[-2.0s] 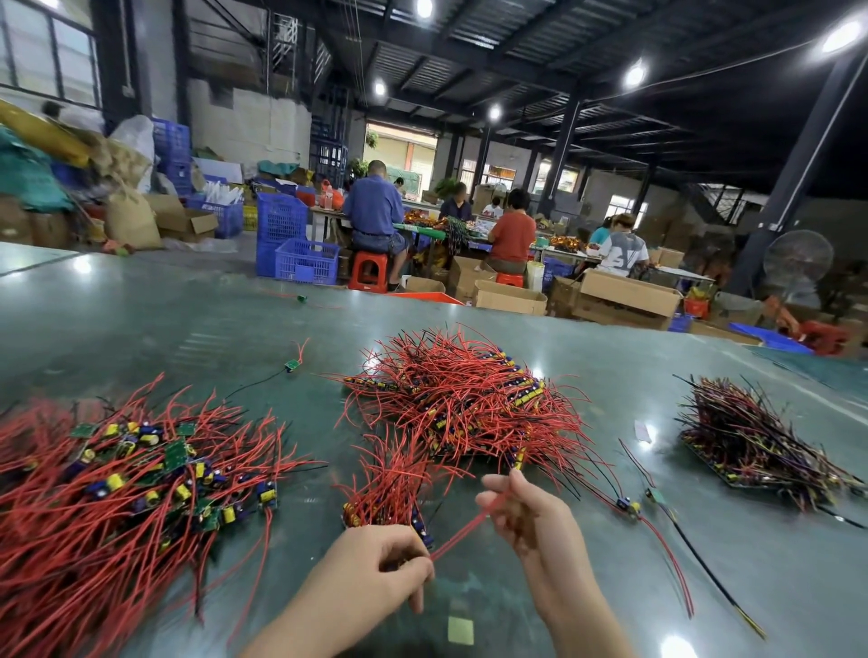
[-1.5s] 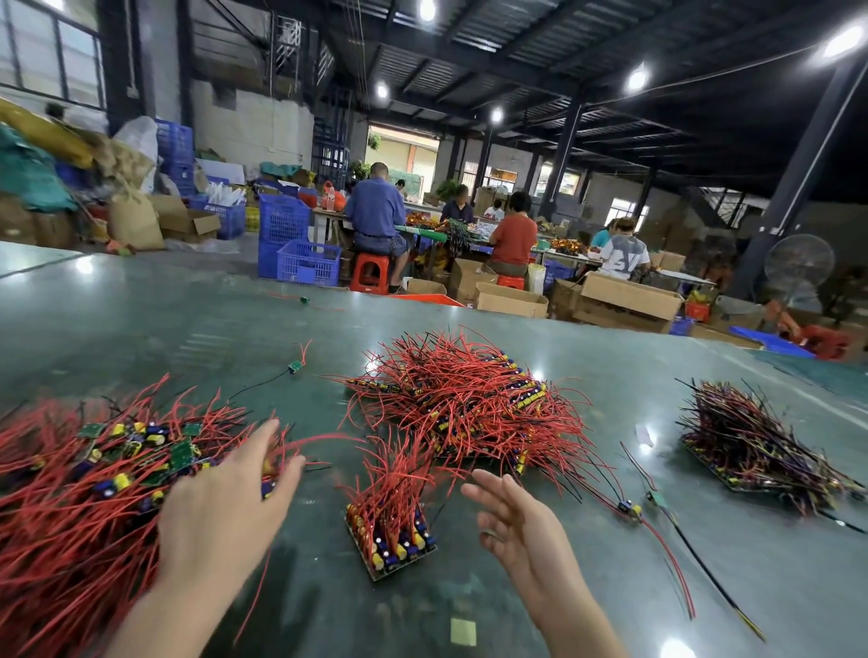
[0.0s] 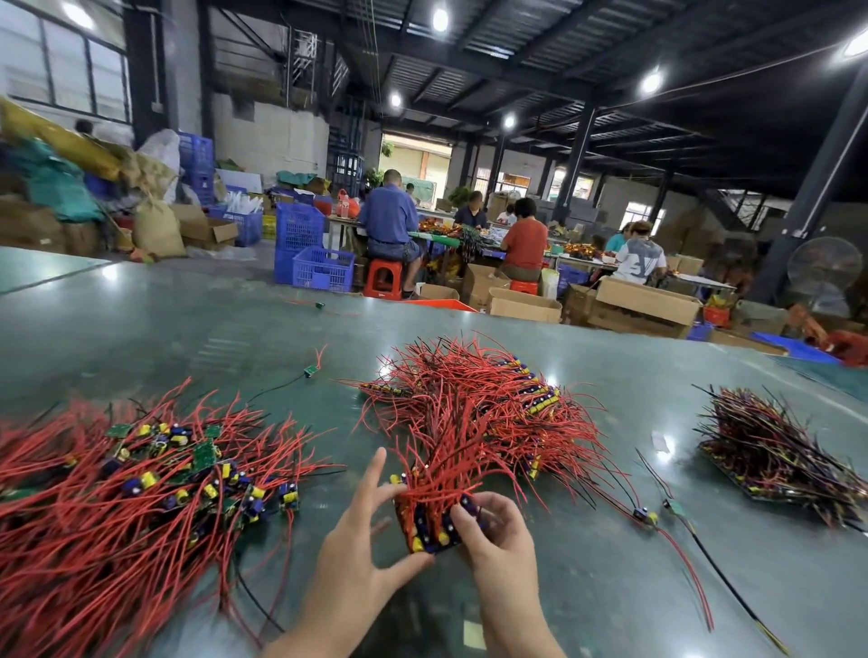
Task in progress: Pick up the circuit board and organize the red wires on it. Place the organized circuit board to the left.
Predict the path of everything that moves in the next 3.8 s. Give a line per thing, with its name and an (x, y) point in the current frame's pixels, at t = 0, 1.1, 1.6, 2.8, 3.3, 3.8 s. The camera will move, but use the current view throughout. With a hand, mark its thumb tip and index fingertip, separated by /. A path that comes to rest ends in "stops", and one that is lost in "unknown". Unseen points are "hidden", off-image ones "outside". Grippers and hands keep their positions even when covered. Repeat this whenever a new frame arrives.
panel of circuit boards with red wires: (434, 516) (441, 553) (449, 551) (428, 548) (421, 563) (428, 556)
left hand: (435, 568)/(385, 449) (419, 603)/(431, 564) (428, 585)/(447, 539) unknown
right hand: (448, 515)/(462, 504) (460, 527)/(454, 505) (461, 515)/(446, 510) (441, 541)/(427, 536) (440, 566)/(427, 562) (438, 555)/(422, 549)

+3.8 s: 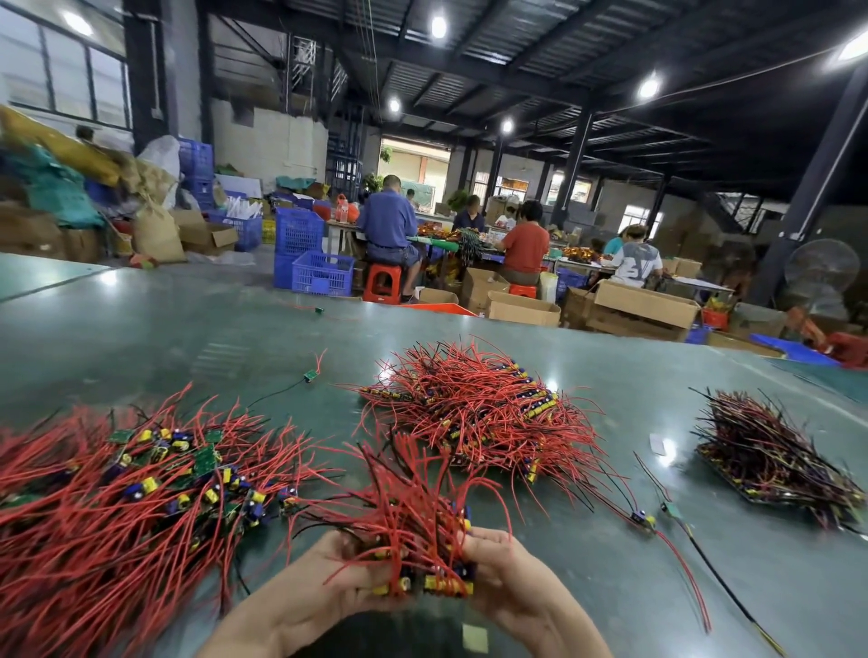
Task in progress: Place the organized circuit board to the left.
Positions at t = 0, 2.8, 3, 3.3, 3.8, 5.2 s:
panel of circuit boards with red wires: (426, 559) (463, 544) stops
small circuit board with red wires: hidden hidden hidden (428, 541) (473, 492) (430, 530)
small circuit board with red wires: hidden hidden hidden (392, 545) (373, 540) (416, 543)

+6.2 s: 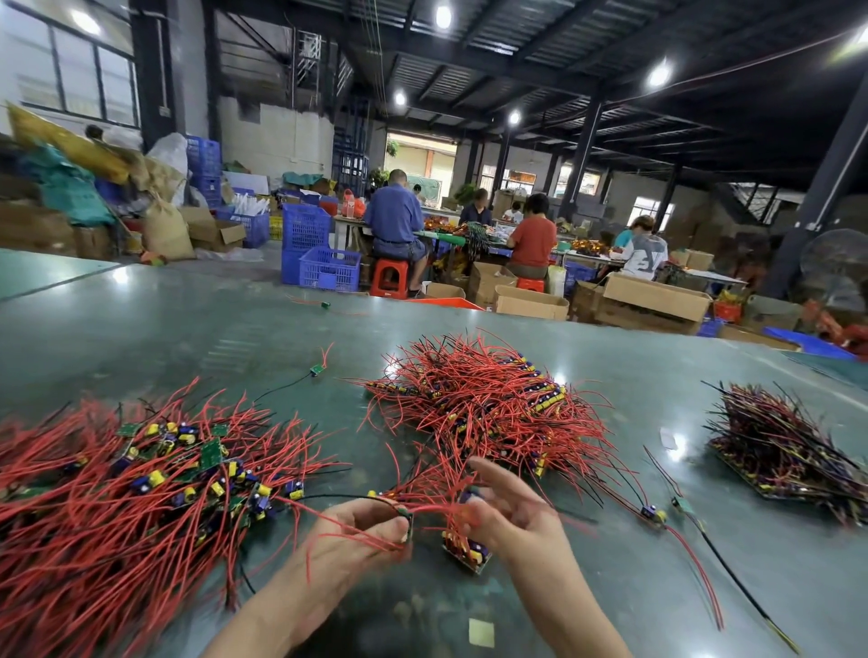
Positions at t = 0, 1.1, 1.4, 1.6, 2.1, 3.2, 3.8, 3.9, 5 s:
small circuit board with red wires: (404, 524) (435, 530) (431, 536) (438, 534) (438, 528) (432, 524) (410, 540) (409, 541) (391, 525)
left hand: (409, 538)/(410, 525) (455, 564)/(454, 543) (438, 582)/(457, 552) (433, 565)/(450, 553) (434, 533)/(454, 557) (421, 542)/(445, 516) (426, 524)/(414, 555) (423, 524)/(412, 550) (407, 512)/(396, 543)
right hand: (453, 510)/(457, 473) (428, 521)/(425, 507) (434, 519)/(427, 512) (443, 513)/(443, 482) (462, 504)/(448, 502) (462, 498)/(441, 501) (473, 495)/(452, 525) (474, 493)/(454, 522) (521, 479)/(502, 492)

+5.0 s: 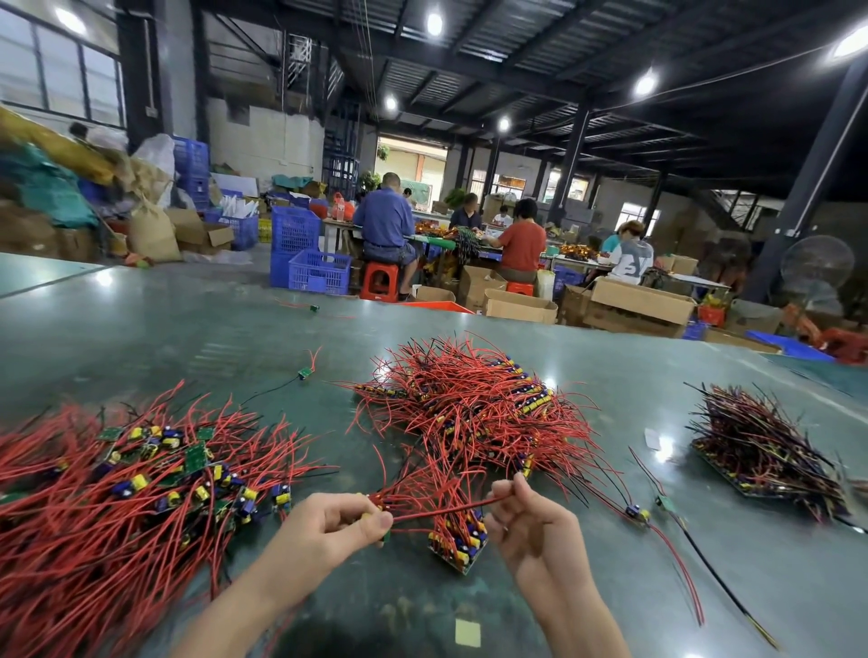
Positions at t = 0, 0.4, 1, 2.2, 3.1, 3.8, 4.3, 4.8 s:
small circuit board with red wires: (377, 526) (329, 440) (418, 496) (408, 537) (426, 544) (434, 557) stops
left hand: (393, 513)/(382, 544) (330, 461)/(337, 442) (422, 521)/(413, 511) (421, 542)/(441, 549) (443, 538)/(442, 547) (454, 560)/(444, 567) (432, 564)/(453, 581) (411, 581)/(415, 557)
right hand: (506, 479)/(488, 492) (477, 489)/(453, 492) (426, 500)/(393, 489) (461, 486)/(430, 489) (432, 513)/(424, 513) (455, 501)/(454, 504) (463, 497)/(456, 498) (480, 477)/(475, 482)

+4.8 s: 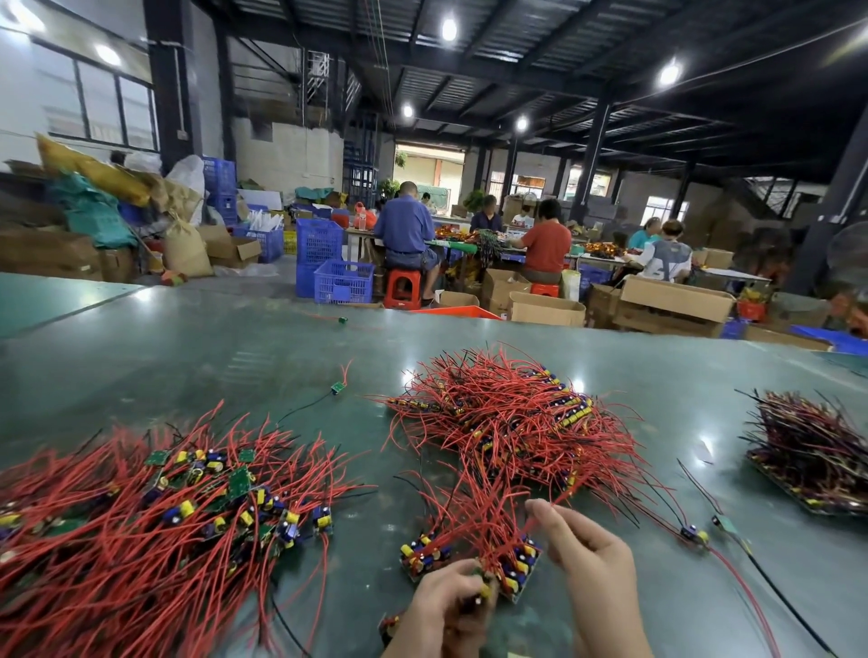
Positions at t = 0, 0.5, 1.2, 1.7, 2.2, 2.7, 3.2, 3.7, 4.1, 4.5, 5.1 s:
small circuit board with red wires: (479, 590) (482, 597) (487, 593) (377, 456) (398, 468) (274, 401) (270, 477) stops
small circuit board with red wires: (389, 628) (389, 628) (389, 628) (389, 628) (389, 628) (389, 628) outside (449, 541) (512, 545) (501, 540) (490, 536)
left hand: (456, 609)/(458, 582) (489, 605)/(491, 615) (488, 569)/(504, 619) (371, 445)/(399, 467) (394, 458)/(409, 468) (297, 383)/(276, 391) outside/(374, 638) (442, 532)/(435, 479) (489, 526)/(475, 500) (469, 530)/(470, 522) (435, 527)/(437, 529)
right hand: (529, 504)/(524, 510) (582, 494)/(574, 498) (510, 519)/(491, 539) (501, 514)/(467, 537) (432, 580)/(419, 578) (459, 556)/(439, 553) (476, 545)/(457, 543) (486, 540)/(467, 530) (476, 541)/(484, 520) (502, 526)/(499, 523) (534, 516)/(524, 520)

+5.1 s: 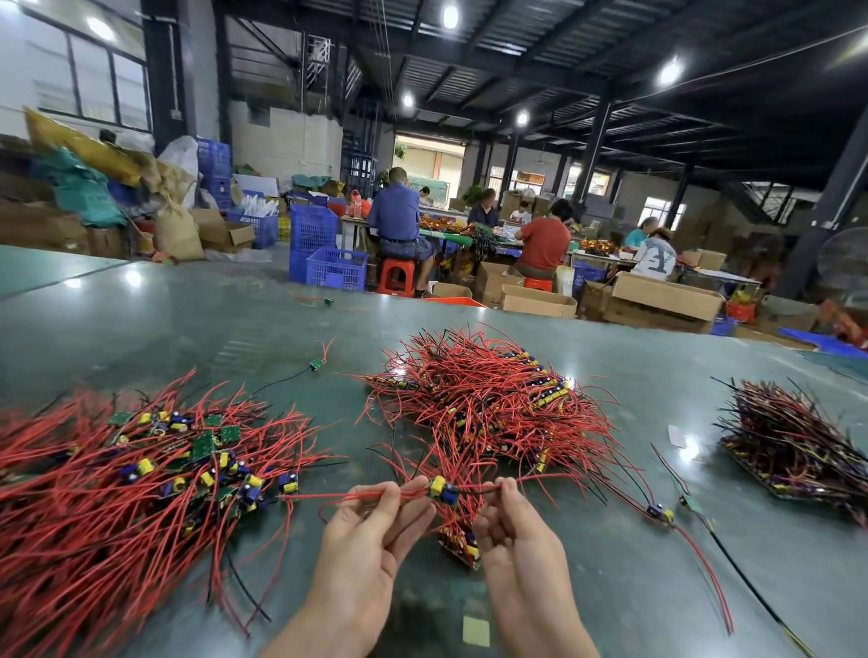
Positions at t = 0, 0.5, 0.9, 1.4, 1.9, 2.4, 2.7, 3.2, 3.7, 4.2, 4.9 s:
small circuit board with red wires: (443, 491) (462, 489) (454, 468) (485, 551) (449, 527) (422, 526) (401, 521) (389, 521) (379, 516) (391, 522) (415, 474)
left hand: (396, 489)/(397, 489) (395, 481)/(417, 488) (360, 459)/(382, 452) (457, 507)/(458, 459) (459, 528)/(471, 539) (445, 500)/(448, 549) (457, 499)/(434, 551) (435, 506)/(416, 552) (424, 499)/(410, 548) (440, 507)/(422, 559) (415, 517)/(414, 462)
right hand: (496, 482)/(486, 485) (539, 482)/(539, 480) (550, 471)/(554, 468) (522, 467)/(516, 457) (449, 499)/(449, 506) (488, 478)/(480, 481) (503, 470)/(494, 481) (514, 468)/(521, 491) (517, 464)/(520, 470) (530, 466)/(532, 483) (462, 479)/(412, 519)

